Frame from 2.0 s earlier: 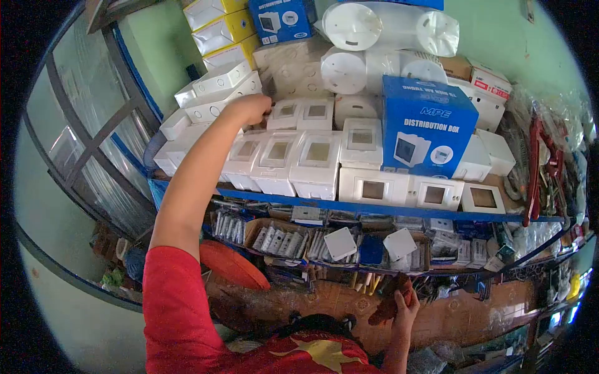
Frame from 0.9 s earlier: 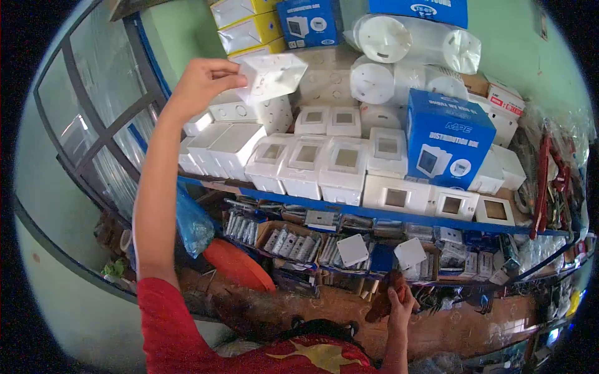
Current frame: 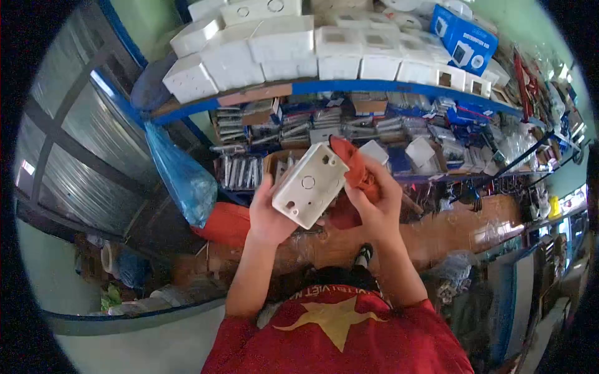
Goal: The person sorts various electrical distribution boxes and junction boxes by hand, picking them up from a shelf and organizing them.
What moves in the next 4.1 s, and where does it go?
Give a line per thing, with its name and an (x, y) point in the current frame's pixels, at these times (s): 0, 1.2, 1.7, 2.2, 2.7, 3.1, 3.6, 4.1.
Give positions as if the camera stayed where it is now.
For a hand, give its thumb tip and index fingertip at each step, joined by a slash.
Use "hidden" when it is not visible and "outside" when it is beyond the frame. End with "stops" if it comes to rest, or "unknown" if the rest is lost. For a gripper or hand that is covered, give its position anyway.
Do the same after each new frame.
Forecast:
white plastic junction box: (310, 185) (307, 235) (318, 221) (320, 227) (314, 224) (319, 231) (314, 231) (332, 249)
dark red cleaning cloth: (354, 174) (319, 257) (328, 244) (336, 244) (316, 264) (325, 262) (340, 264) (341, 268)
left hand: (256, 173)/(307, 164) (279, 232)/(298, 212) (292, 217)/(309, 202) (300, 224)/(313, 212) (294, 220)/(308, 209) (293, 223)/(310, 214) (285, 221)/(309, 209) (317, 246)/(327, 235)
right hand: (349, 185)/(356, 160) (303, 250)/(327, 233) (315, 233)/(352, 213) (329, 240)/(340, 225) (323, 257)/(318, 237) (320, 268)/(324, 245) (342, 269)/(349, 255) (331, 268)/(337, 254)

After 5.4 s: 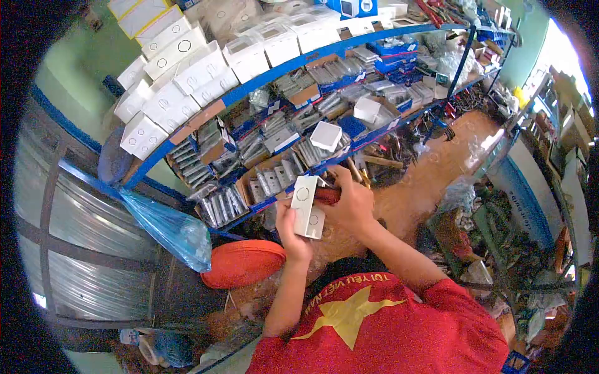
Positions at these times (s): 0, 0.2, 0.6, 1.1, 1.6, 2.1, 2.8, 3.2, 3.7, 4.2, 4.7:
white plastic junction box: (308, 207) (309, 201) (301, 199) (303, 200) (304, 203) (298, 206) (285, 202) (290, 209) (299, 216) (301, 216) (310, 222)
dark red cleaning cloth: (328, 195) (335, 190) (353, 172) (310, 189) (310, 185) (314, 190) (339, 181) (310, 217) (331, 229) (315, 220) (338, 195)
left hand: (289, 211)/(299, 199) (283, 201)/(295, 190) (276, 201)/(294, 188) (278, 201)/(292, 190) (287, 204)/(291, 190) (283, 215)/(288, 202) (261, 206)/(281, 192) (275, 216)/(280, 205) (297, 234)/(286, 216) (291, 226)/(282, 205) (289, 224)/(297, 214)
right hand: (320, 201)/(330, 175) (325, 191)/(331, 168) (348, 160)/(359, 135) (311, 191)/(311, 174) (307, 186)/(302, 166) (302, 192)/(299, 172) (329, 184)/(335, 153) (299, 220)/(296, 170) (319, 235)/(309, 197) (314, 219)/(298, 201) (320, 179)/(324, 172)

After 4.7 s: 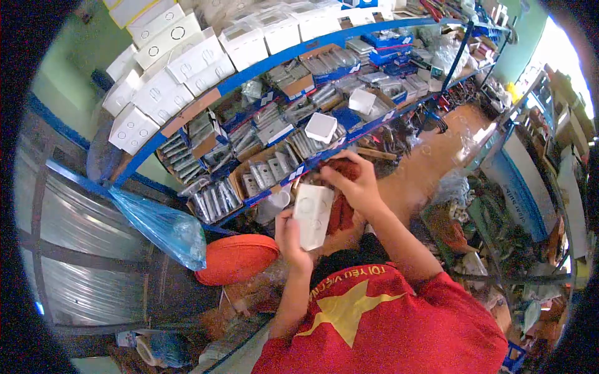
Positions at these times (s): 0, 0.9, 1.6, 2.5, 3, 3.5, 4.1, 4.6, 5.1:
white plastic junction box: (313, 216) (308, 214) (302, 200) (292, 202) (297, 204) (305, 197) (311, 204) (286, 201) (306, 197)
dark red cleaning cloth: (343, 187) (318, 189) (318, 182) (347, 180) (335, 204) (306, 227) (316, 240) (330, 219) (315, 221)
left hand: (291, 218)/(298, 208) (285, 214)/(295, 210) (289, 204)/(296, 200) (269, 204)/(288, 191) (276, 207)/(294, 194) (277, 205)/(290, 194) (286, 211)/(297, 201) (255, 205)/(269, 189) (278, 200)/(292, 189)
right hand: (324, 171)/(327, 164) (318, 189)/(323, 173) (303, 187)/(313, 176) (340, 165)/(342, 153) (331, 187)/(326, 176) (303, 236)/(300, 216) (304, 253)/(301, 229) (330, 224)/(336, 201) (315, 231)/(302, 204)

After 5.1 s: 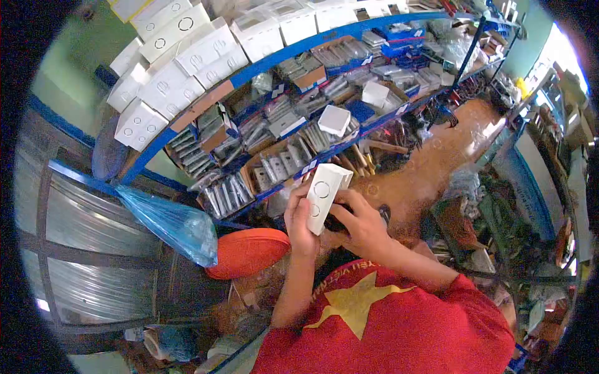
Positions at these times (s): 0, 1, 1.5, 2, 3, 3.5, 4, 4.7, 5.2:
white plastic junction box: (326, 194) (323, 195) (326, 195) (324, 193) (360, 201) (353, 202) (355, 211) (347, 202) (362, 198)
dark red cleaning cloth: (336, 220) (329, 213) (356, 215) (349, 217) (383, 201) (403, 190) (379, 181) (359, 202) (384, 199)
left hand: (298, 198)/(311, 186) (300, 195)/(308, 189) (298, 196)/(309, 184) (293, 202)/(304, 180) (352, 211)/(348, 189) (364, 222)/(337, 192) (364, 227)/(329, 188) (366, 215)/(341, 194) (375, 237)/(343, 195)
right hand: (334, 230)/(323, 202) (339, 222)/(319, 213) (361, 215)/(353, 203) (342, 222)/(344, 199) (352, 206)/(355, 182) (396, 186)/(393, 166) (369, 179)/(360, 169) (359, 202)/(363, 163) (390, 168)/(381, 165)

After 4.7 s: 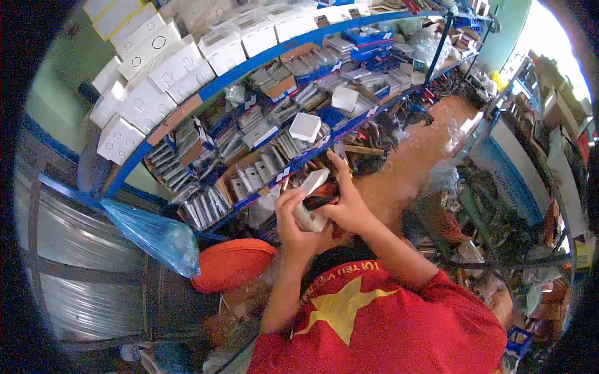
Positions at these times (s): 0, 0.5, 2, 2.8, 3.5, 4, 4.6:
white plastic junction box: (310, 200) (323, 195) (293, 219) (299, 222) (303, 218) (281, 205) (282, 205)
dark red cleaning cloth: (322, 199) (350, 196) (352, 191) (323, 194) (323, 190) (322, 187) (340, 186)
left hand: (330, 211)/(302, 192) (341, 232)/(304, 193) (251, 212)/(279, 182) (281, 237)/(299, 196) (304, 243)/(293, 206) (242, 211)/(267, 184) (242, 209)/(274, 181)
right hand: (322, 200)/(323, 162) (353, 165)/(344, 163) (343, 185)/(351, 172) (302, 206)/(323, 169) (287, 213)/(284, 198) (317, 190)/(316, 176) (333, 170)/(333, 153)

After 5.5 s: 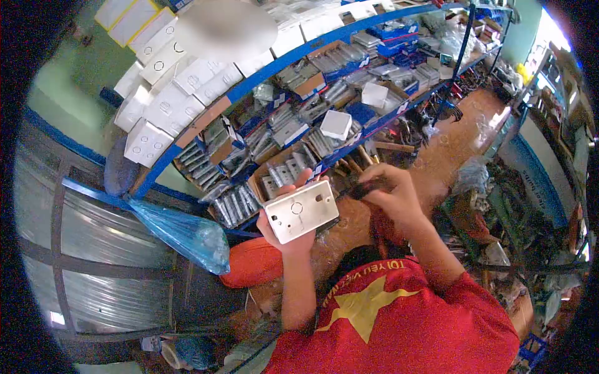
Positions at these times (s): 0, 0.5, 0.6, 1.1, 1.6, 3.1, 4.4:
white plastic junction box: (300, 211) (302, 202) (304, 203) (316, 210) (314, 212) outside (225, 27)
dark red cleaning cloth: (374, 199) (367, 196) (371, 197) (333, 196) (337, 197) (421, 130) (410, 135)
left hand: (258, 212)/(290, 186) (262, 200)/(291, 176) (267, 196)/(299, 176) (278, 200)/(311, 184) (272, 204)/(307, 186) outside (233, 32)/(231, 10)
right hand: (362, 193)/(362, 182) (363, 187)/(369, 172) (362, 189)/(369, 171) (329, 202)/(336, 187) (332, 205)/(330, 188) (418, 110)/(414, 110) (412, 116)/(408, 113)

